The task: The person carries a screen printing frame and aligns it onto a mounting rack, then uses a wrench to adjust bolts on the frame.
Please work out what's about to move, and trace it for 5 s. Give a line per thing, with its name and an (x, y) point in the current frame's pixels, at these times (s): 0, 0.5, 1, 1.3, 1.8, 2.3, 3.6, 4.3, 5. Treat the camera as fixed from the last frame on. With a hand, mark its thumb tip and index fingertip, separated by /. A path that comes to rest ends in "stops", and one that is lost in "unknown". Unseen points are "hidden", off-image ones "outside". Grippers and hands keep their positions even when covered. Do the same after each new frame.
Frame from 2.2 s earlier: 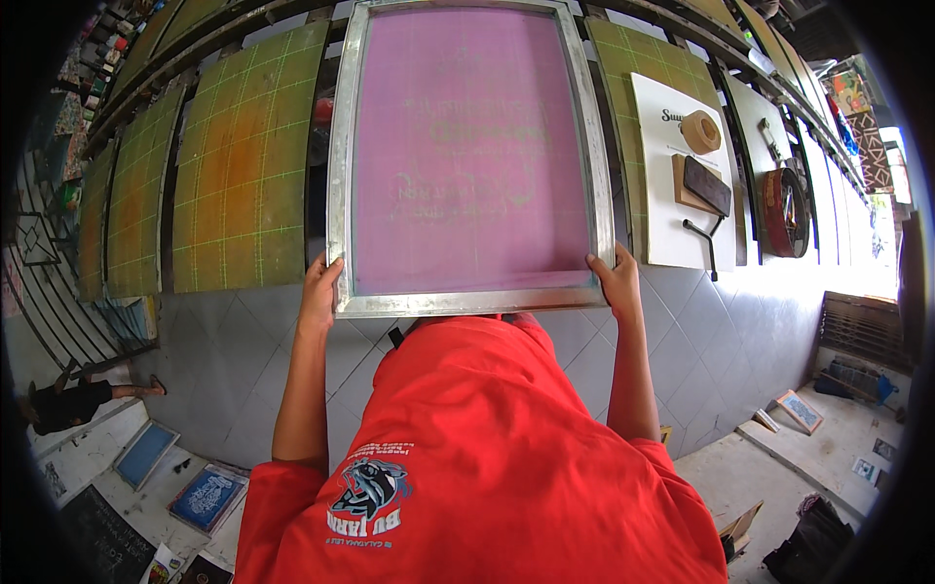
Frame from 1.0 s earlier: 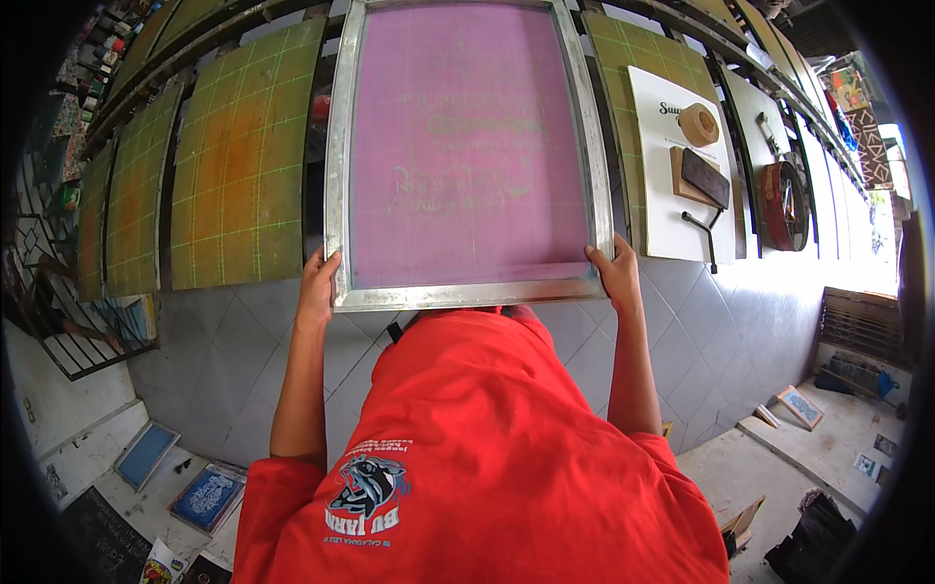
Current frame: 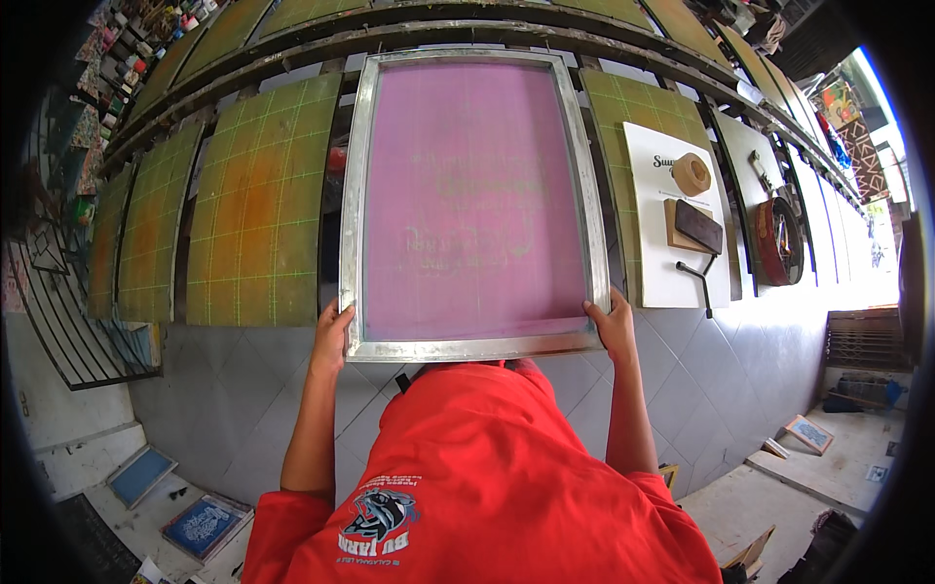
aluminium screen printing frame with pink mesh: (472, 203) (470, 202) (472, 203) (472, 207) (472, 203) (468, 199) (468, 174) stops
left hand: (353, 308)/(356, 297) (352, 308)/(356, 296) (353, 305)/(357, 294) (352, 304)/(356, 294) (353, 305)/(357, 295) (310, 159)/(313, 167) (373, 56)/(372, 63) (373, 54)/(375, 60) (368, 61)/(368, 71)
right hand: (589, 305)/(593, 295) (588, 303)/(591, 294) (591, 303)/(593, 295) (589, 304)/(593, 294) (590, 303)/(595, 292) (588, 312)/(592, 301) (592, 326)/(596, 309) stops

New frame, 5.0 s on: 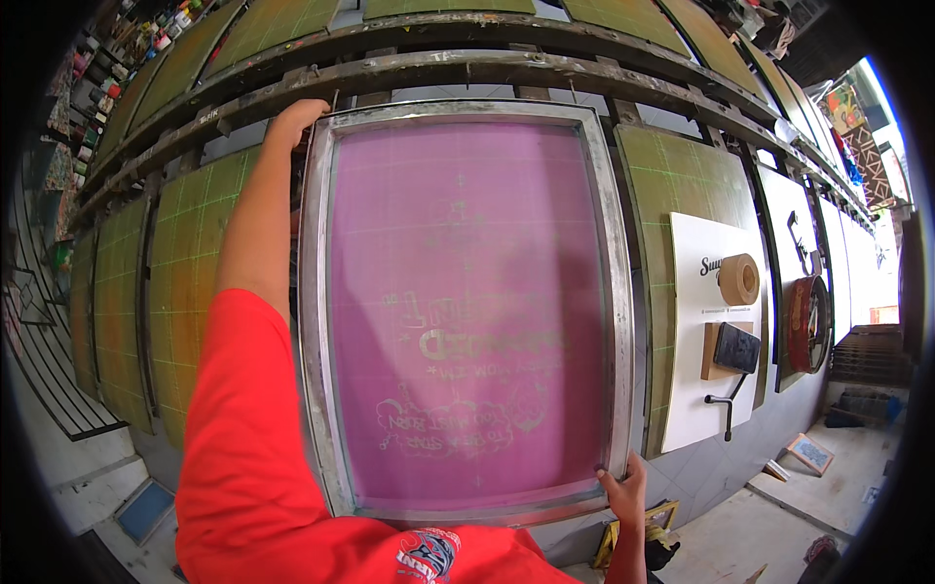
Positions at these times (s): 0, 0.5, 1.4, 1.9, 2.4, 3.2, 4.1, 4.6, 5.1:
aluminium screen printing frame with pink mesh: (467, 307) (468, 307) (467, 305) (472, 306) (470, 305) (467, 308) (454, 326) (451, 325) (438, 312)
left hand: (329, 109)/(331, 121) (332, 96)/(332, 112) (336, 95)/(338, 103) (343, 89)/(325, 97) (336, 92)/(335, 98) (316, 134)/(319, 148) (344, 251)/(346, 241) (340, 245)/(341, 234) (314, 251)/(323, 232)
right hand: (600, 473)/(607, 454) (601, 474)/(609, 452) (601, 473)/(608, 454) (602, 475)/(608, 455) (600, 475)/(606, 452) (646, 434)/(654, 412) (358, 82)/(386, 73) (351, 73)/(378, 75) (343, 58)/(368, 62)

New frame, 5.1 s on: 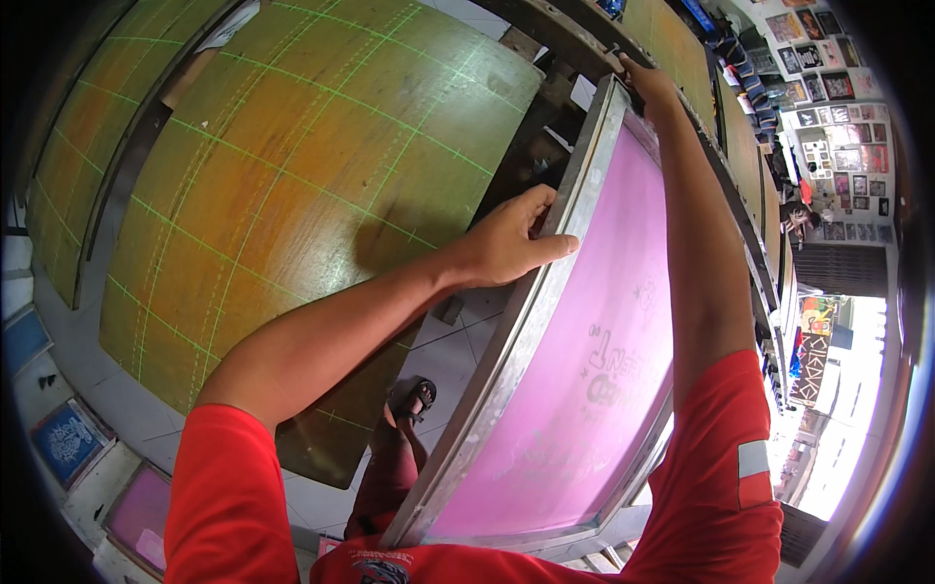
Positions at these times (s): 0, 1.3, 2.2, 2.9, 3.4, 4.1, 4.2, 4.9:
aluminium screen printing frame with pink mesh: (587, 350) (605, 349) (606, 325) (622, 363) hidden hidden hidden hidden
left hand: (577, 243)/(573, 222) (581, 256)/(588, 227) (556, 234)/(561, 205) (602, 191)/(576, 178) unknown
right hand: (618, 58)/(626, 80) (653, 62)/(647, 72) (716, 231)/(739, 205) (647, 468)/(665, 457) (665, 533)/(692, 475) unknown

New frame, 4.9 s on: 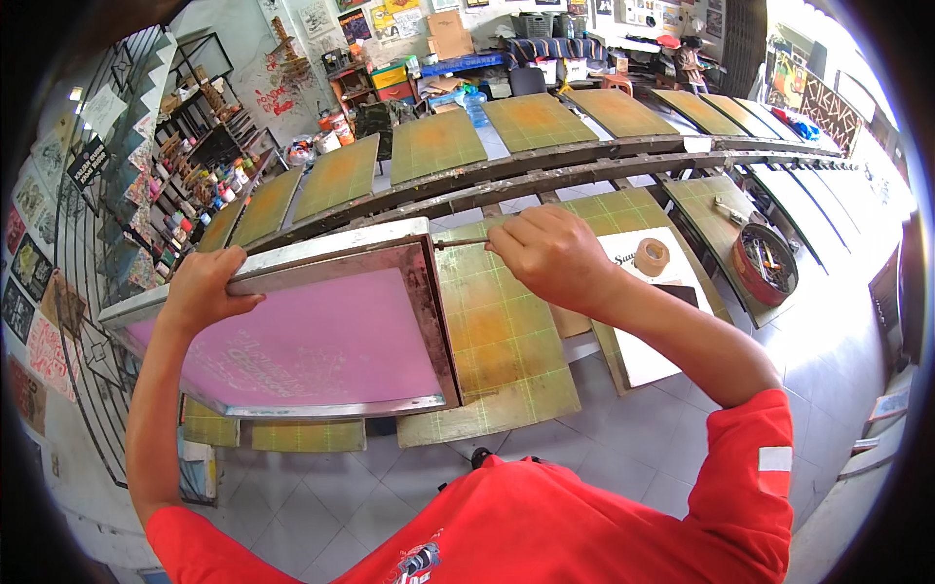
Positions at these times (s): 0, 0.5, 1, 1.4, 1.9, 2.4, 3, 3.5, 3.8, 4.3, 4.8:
aluminium screen printing frame with pink mesh: (299, 333) (314, 334) (325, 339) (325, 336) (323, 336) (335, 337) (332, 340) (337, 337) (330, 334) stops
right hand: (495, 255)/(511, 248) (493, 250)/(501, 273) (503, 250)/(525, 245) (494, 247)/(499, 262) (491, 248)/(495, 241) (493, 249)/(505, 231) (490, 247)/(504, 234) (486, 243)/(496, 252) (495, 250)/(516, 239) (487, 247)/(498, 249) (484, 244)/(490, 256)

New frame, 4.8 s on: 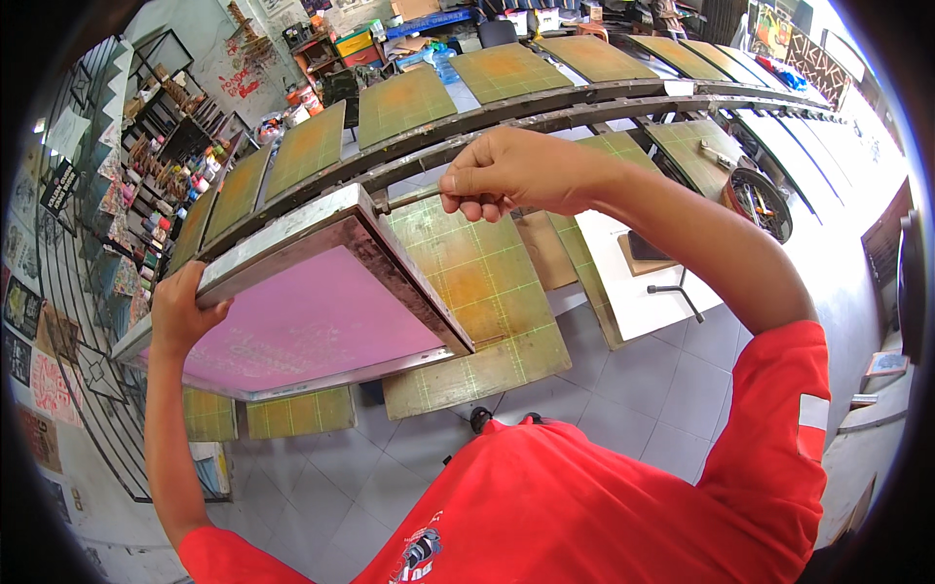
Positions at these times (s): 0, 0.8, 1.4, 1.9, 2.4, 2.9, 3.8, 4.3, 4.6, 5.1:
aluminium screen printing frame with pink mesh: (298, 312) (298, 315) (298, 316) (226, 248) (210, 274) (370, 339) (441, 306) (450, 303) (451, 306) (450, 311)
left hand: (223, 301)/(202, 272) (223, 301)/(203, 273) (223, 304)/(202, 273) (74, 222)/(62, 202) (29, 225)/(32, 213) (234, 257)/(257, 256) (370, 361)/(359, 349) (379, 359)/(368, 347) (378, 358)/(369, 346) (380, 399)/(378, 387)
right hand: (444, 198)/(454, 211) (455, 208)/(457, 176) (461, 202)/(475, 181) (539, 282)/(531, 241) (468, 337)/(462, 309) (549, 390)/(571, 355) (565, 343)/(582, 314) (561, 341)/(579, 313) (560, 340)/(580, 319) (571, 356)/(584, 328)

